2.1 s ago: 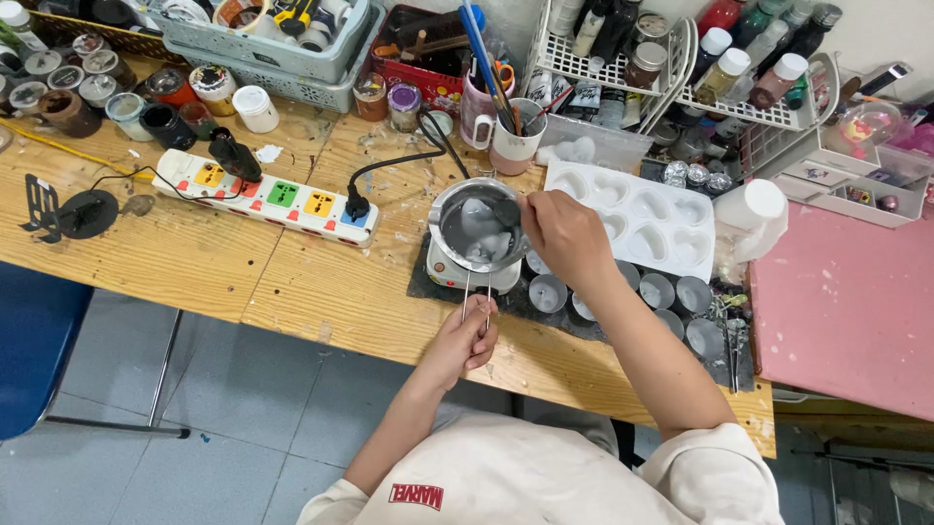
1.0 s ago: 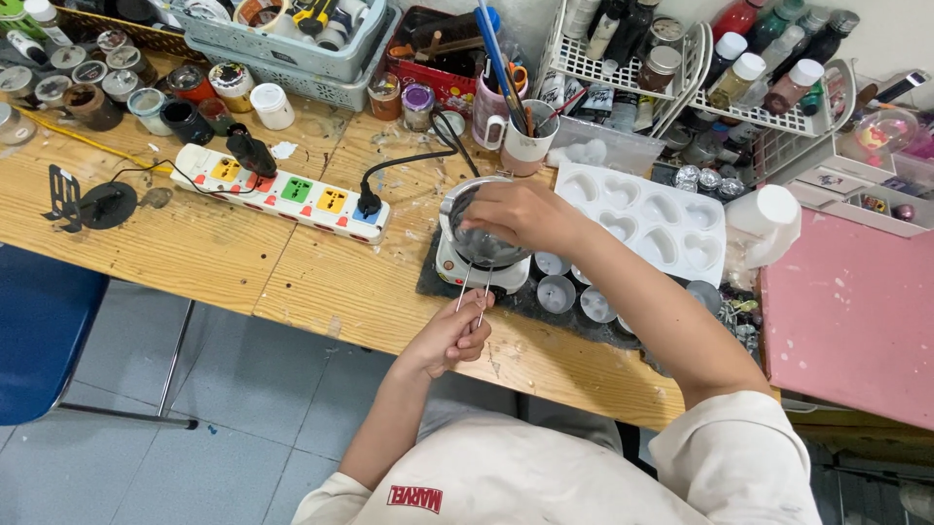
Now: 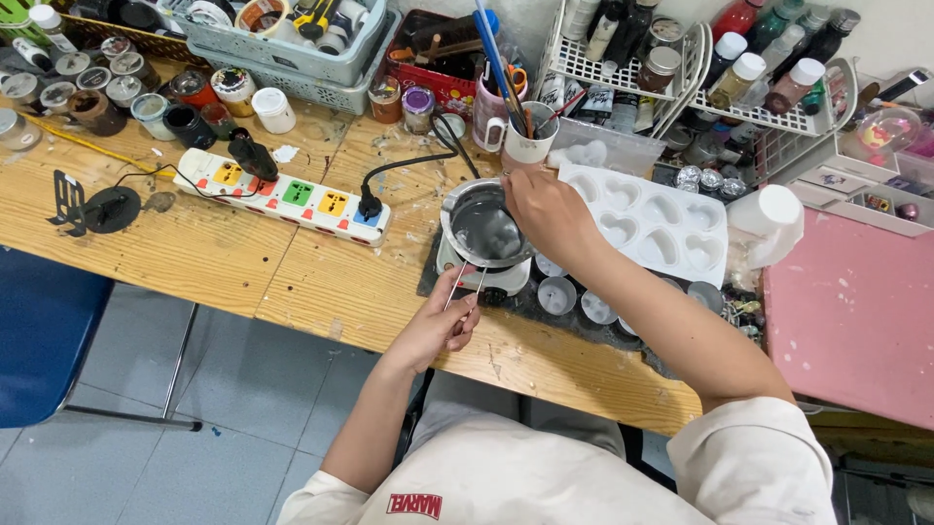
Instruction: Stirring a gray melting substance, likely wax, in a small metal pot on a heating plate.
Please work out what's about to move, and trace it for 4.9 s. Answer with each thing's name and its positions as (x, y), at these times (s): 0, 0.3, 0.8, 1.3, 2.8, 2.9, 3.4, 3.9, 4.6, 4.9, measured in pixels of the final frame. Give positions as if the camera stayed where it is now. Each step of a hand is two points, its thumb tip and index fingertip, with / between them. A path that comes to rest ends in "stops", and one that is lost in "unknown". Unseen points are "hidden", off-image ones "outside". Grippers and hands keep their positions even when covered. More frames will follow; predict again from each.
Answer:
metal stirring spoon: hidden hidden hidden (491, 211) (529, 229) (529, 224) (506, 198) (507, 200) (509, 203) hidden
left hand: (473, 298)/(478, 273) (470, 298)/(484, 294) (464, 295)/(471, 307) (457, 290)/(462, 305) (501, 303)/(509, 312) (490, 294)/(507, 311) (463, 278)/(480, 312) (448, 268)/(453, 304) (428, 268)/(409, 245) (452, 270)/(432, 251)
right hand: (505, 186)/(522, 193) (491, 166)/(507, 173) (449, 200)/(466, 196) (510, 216)/(499, 206) (542, 215)/(543, 212) (542, 203)/(547, 205) (502, 194)/(515, 196) (462, 165)/(483, 174) (509, 200)/(522, 195) (504, 206)/(516, 200)

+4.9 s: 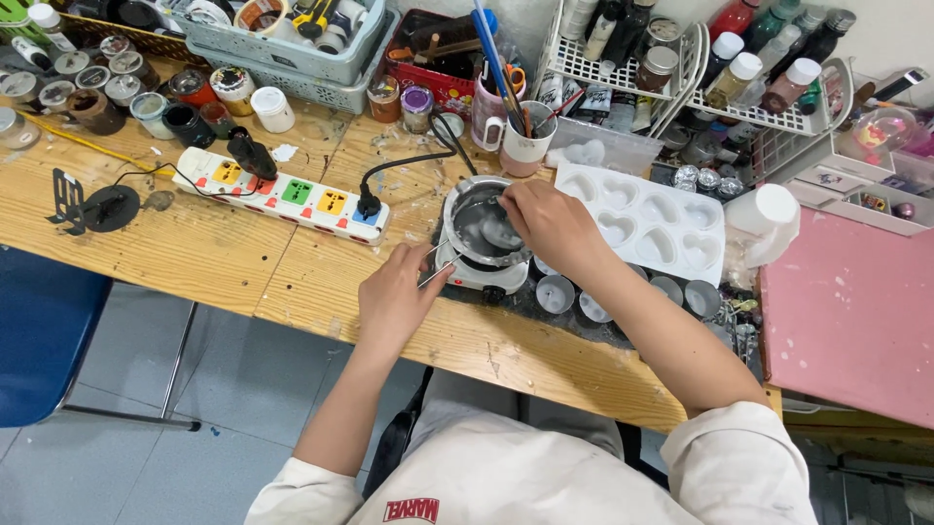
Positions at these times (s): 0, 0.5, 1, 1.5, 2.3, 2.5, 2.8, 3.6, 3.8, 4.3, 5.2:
metal stirring spoon: hidden hidden hidden hidden (491, 237) (504, 223) (507, 215) (527, 227) (525, 222) (513, 215) (505, 245)
left hand: (451, 270)/(430, 250) (453, 268)/(438, 243) (449, 270)/(433, 245) (438, 259)/(428, 235) (438, 257)/(430, 230) (439, 258)/(430, 231) (435, 257)/(430, 231) (442, 262)/(429, 234) (446, 268)/(429, 241) (449, 269)/(429, 244) (462, 276)/(442, 254)
right hand: (503, 205)/(514, 199) (514, 197)/(528, 202) (487, 182)/(496, 184) (464, 206)/(465, 197) (521, 244)/(500, 237) (533, 226)/(517, 221) (538, 210)/(519, 209) (559, 241)/(555, 231) (557, 235)/(549, 224) (548, 249)/(529, 238) (507, 243)/(517, 244)

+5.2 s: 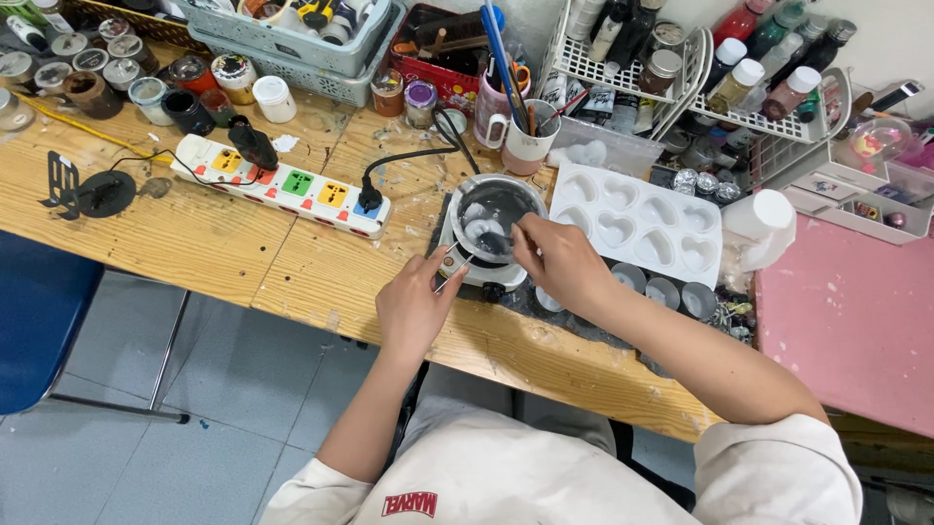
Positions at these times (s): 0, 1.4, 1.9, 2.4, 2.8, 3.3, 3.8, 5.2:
metal stirring spoon: (509, 241) hidden (511, 205) (506, 219) (502, 230) (498, 244) (525, 188) (491, 188)
left hand: (465, 271)/(445, 249) (419, 212)/(422, 184) (422, 212)/(425, 185) (421, 212)/(425, 184) (421, 213)/(424, 185) (422, 216)/(425, 188) (442, 277)/(439, 259) (453, 285)/(458, 275)
right hand: (512, 238)/(522, 240) (487, 240)/(475, 232) (530, 209)/(527, 201) (472, 206)/(473, 198) (479, 232)/(468, 227) (527, 254)/(504, 250) (541, 192)/(547, 185) (499, 189)/(505, 184)

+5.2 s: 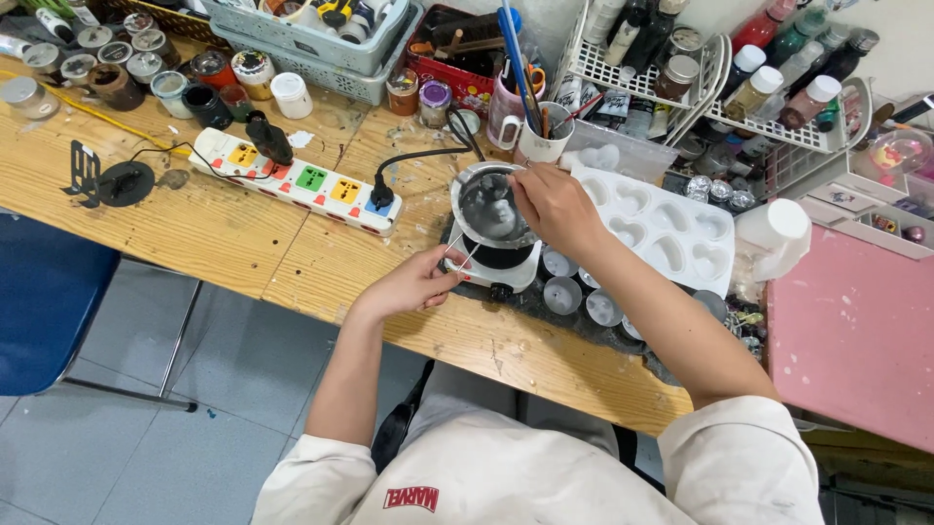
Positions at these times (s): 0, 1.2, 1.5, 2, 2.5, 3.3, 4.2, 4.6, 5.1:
metal stirring spoon: (504, 184) (520, 185) (526, 199) (524, 220) (511, 187) (505, 189) (495, 193) (488, 212) (541, 208)
left hand: (462, 280)/(467, 270) (506, 259)/(511, 287) (517, 256)/(527, 283) (520, 257)/(532, 282) (514, 259)/(526, 286) (497, 260)/(508, 290) (514, 269)/(514, 300) (510, 269)/(509, 300) (508, 274)/(512, 302)
right hand: (511, 185)/(517, 180) (563, 201)/(533, 198) (567, 218)/(545, 210) (545, 232)/(543, 222) (521, 181)/(528, 178) (516, 195)/(522, 187) (506, 197)/(507, 190) (505, 219)/(495, 209) (572, 194)/(571, 199)

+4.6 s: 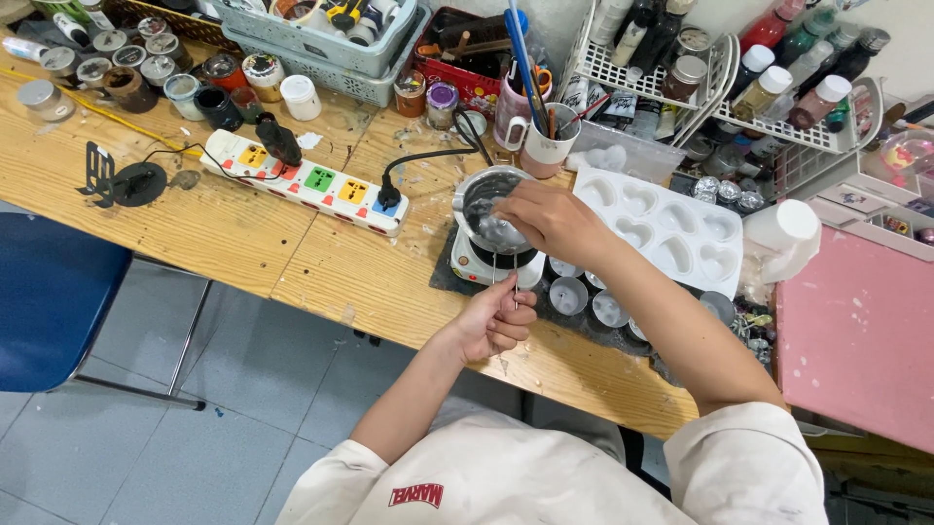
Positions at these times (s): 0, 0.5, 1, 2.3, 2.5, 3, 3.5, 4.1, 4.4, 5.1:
metal stirring spoon: (492, 213) (545, 209) (549, 233) (544, 246) (550, 232) (541, 236) (544, 240) (536, 243) (540, 241) (549, 230)
right hand: (509, 220)/(499, 210) (576, 195)/(575, 200) (568, 227)/(560, 231) (576, 242)/(565, 245) (596, 237)/(584, 237) (568, 247)/(562, 241) (581, 239)/(570, 240) (562, 251)/(557, 247) (571, 239)/(562, 242) (570, 243)/(566, 236)

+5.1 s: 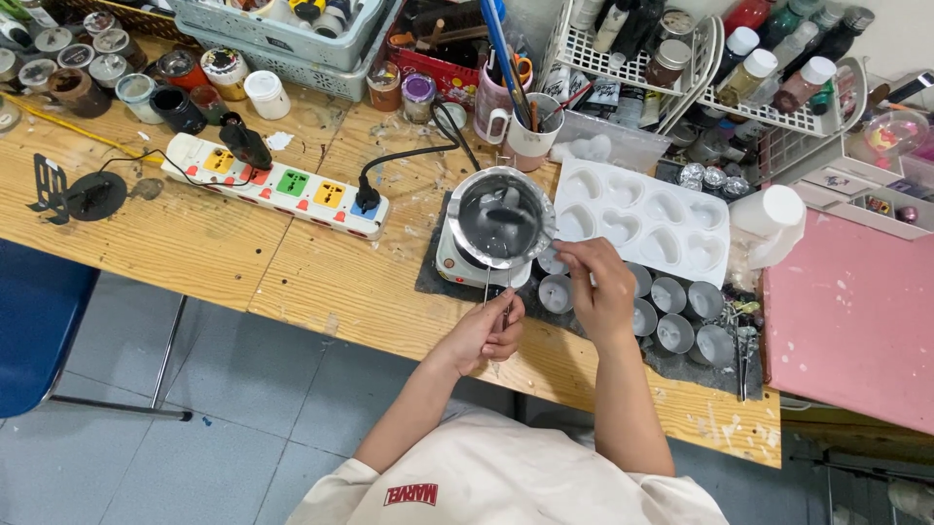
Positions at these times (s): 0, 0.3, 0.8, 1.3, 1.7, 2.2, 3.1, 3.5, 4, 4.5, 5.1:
metal stirring spoon: (543, 238) (534, 246) (547, 215) (524, 228) (538, 233) (533, 235) (544, 208) (529, 247) (536, 245) (547, 220) (531, 247)
right hand: (566, 250)/(561, 244) (555, 242)/(549, 244) (583, 224)/(574, 221) (533, 249)/(526, 233) (554, 230)/(550, 230) (567, 235)/(559, 233) (571, 228)/(561, 220) (546, 248)/(543, 241) (563, 245)/(558, 243) (589, 231)/(576, 227) (560, 247)/(549, 248)

